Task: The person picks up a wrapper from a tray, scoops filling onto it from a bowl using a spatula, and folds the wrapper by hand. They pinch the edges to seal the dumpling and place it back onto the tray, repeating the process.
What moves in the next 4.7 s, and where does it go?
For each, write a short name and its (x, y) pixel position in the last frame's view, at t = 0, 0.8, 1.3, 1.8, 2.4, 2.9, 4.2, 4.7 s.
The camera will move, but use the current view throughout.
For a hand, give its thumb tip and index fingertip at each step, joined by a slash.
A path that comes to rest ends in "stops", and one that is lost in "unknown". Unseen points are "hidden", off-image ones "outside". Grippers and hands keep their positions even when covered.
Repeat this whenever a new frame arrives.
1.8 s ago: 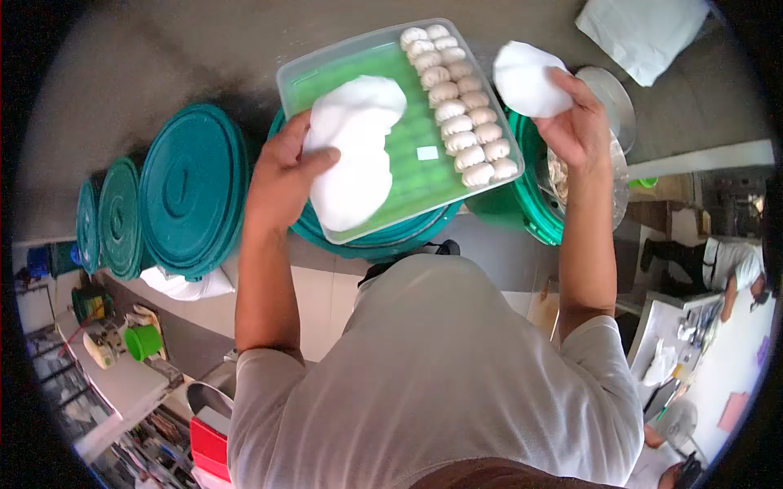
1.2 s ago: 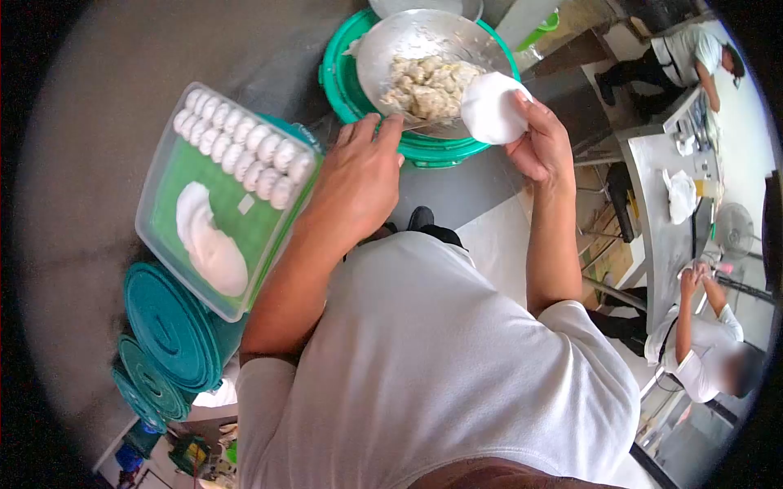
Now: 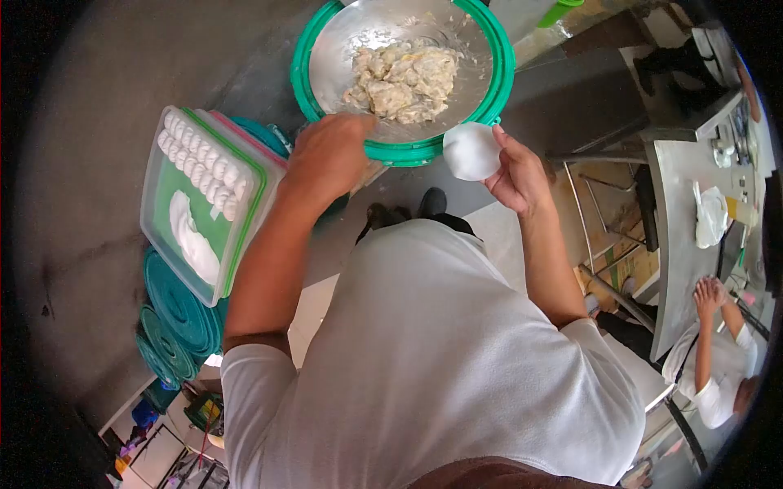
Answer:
round white dumpling wrapper: (471, 152) (463, 148) (471, 138) (478, 140) (482, 141) (477, 140) (208, 278) (182, 305)
flat metal spatula: (384, 126) (388, 129) (404, 121) (438, 129) (453, 150) (385, 130) hidden hidden
left hand: (349, 137)/(368, 119) (353, 148)/(365, 135) (363, 146)/(378, 129) (389, 150)/(406, 135) (400, 165)/(420, 151) (355, 144)/(362, 133) (233, 283)/(194, 254) (198, 309)/(169, 283)
right hand: (499, 124)/(474, 127) (488, 117)/(465, 118) (493, 115)/(473, 113) (507, 108)/(483, 112) (518, 110)/(487, 111) (498, 114)/(477, 113) (245, 284)/(219, 228) (196, 302)/(171, 287)

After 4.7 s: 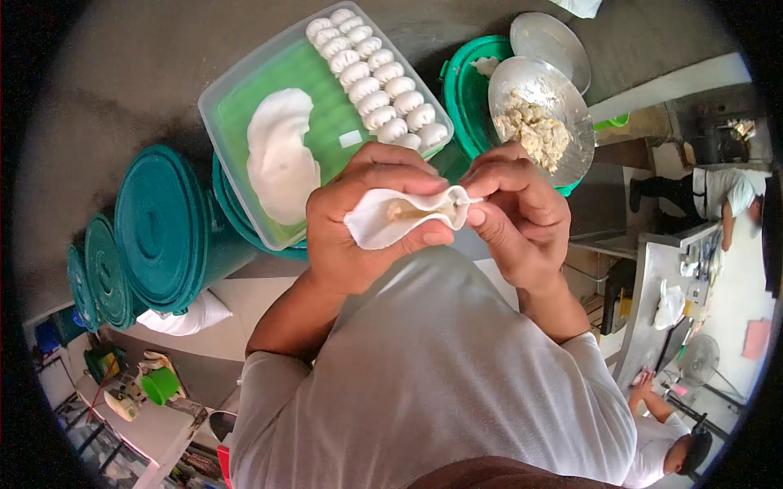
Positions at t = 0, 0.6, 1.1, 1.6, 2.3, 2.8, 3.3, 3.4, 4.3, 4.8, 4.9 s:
round white dumpling wrapper: (406, 215) (355, 216) (376, 218) (456, 205) (496, 185) (386, 162) (313, 156) (310, 161) (319, 99) (291, 43) (294, 44)
left hand: (444, 231)/(432, 171) (391, 245)/(373, 184) (406, 245)/(392, 197) (477, 223)/(464, 183) (508, 197)/(503, 167) (375, 163)/(361, 138) (296, 154)/(288, 134) (299, 161)/(285, 129) (317, 103)/(314, 75) (290, 44)/(289, 26) (292, 44)/(291, 27)
right hand: (457, 219)/(459, 180) (396, 222)/(386, 206) (413, 217)/(407, 195) (491, 210)/(493, 191) (518, 187)/(522, 167) (399, 164)/(397, 142) (316, 148)/(311, 131) (308, 153)/(301, 137) (332, 84)/(346, 95) (346, 139)/(351, 134) (351, 141)/(354, 135)

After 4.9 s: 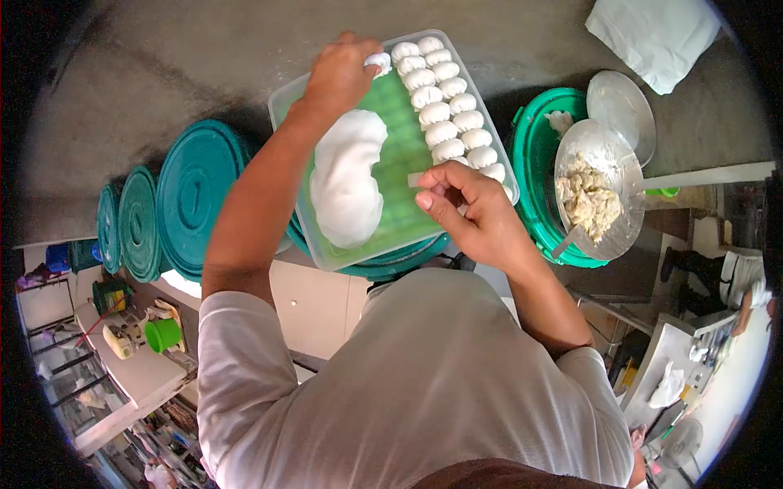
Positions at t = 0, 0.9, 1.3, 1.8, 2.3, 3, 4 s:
stack of white dumpling wrappers: (347, 178) (347, 178) (347, 178) (354, 177) (341, 190) (344, 198) (343, 183)
left hand: (375, 63)/(377, 45) (313, 165)/(308, 149) (306, 166)/(296, 132) (301, 162)/(292, 120) (324, 192)/(327, 169) (332, 210)/(341, 177) (323, 202)/(334, 168)
right hand: (423, 195)/(426, 188) (412, 217)/(416, 204) (364, 137)/(368, 131) (340, 128)/(338, 113) (338, 163)/(354, 136) (337, 188)/(355, 171) (351, 153)/(361, 144)

